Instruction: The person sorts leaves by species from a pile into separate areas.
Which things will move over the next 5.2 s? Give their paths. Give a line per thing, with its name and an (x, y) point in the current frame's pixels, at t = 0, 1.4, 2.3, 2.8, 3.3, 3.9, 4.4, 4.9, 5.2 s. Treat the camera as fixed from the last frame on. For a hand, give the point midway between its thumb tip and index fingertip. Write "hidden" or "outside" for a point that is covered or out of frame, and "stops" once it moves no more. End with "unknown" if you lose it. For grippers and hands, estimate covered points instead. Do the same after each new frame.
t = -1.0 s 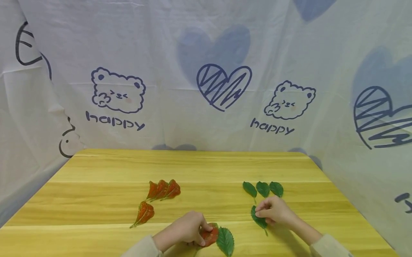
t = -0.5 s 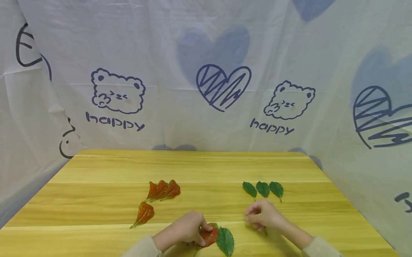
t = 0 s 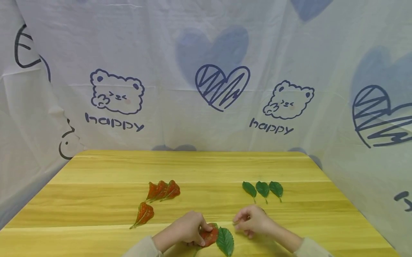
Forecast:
red leaf: (209, 235) (209, 235) (204, 227) (188, 219) (170, 214) (164, 213) stops
left hand: (207, 232) (208, 232) (205, 221) (190, 213) (172, 207) (166, 208) (164, 210) stops
right hand: (231, 221) (223, 231) stops

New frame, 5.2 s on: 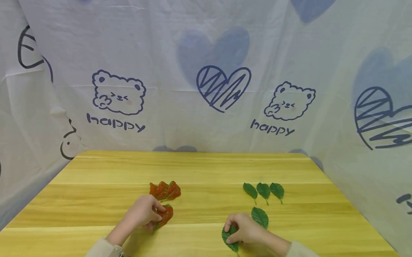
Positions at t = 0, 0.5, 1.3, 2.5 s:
green leaf: (230, 237) (236, 229) (255, 218) (276, 217)
right hand: (224, 231) (229, 222) (248, 210) (270, 212)

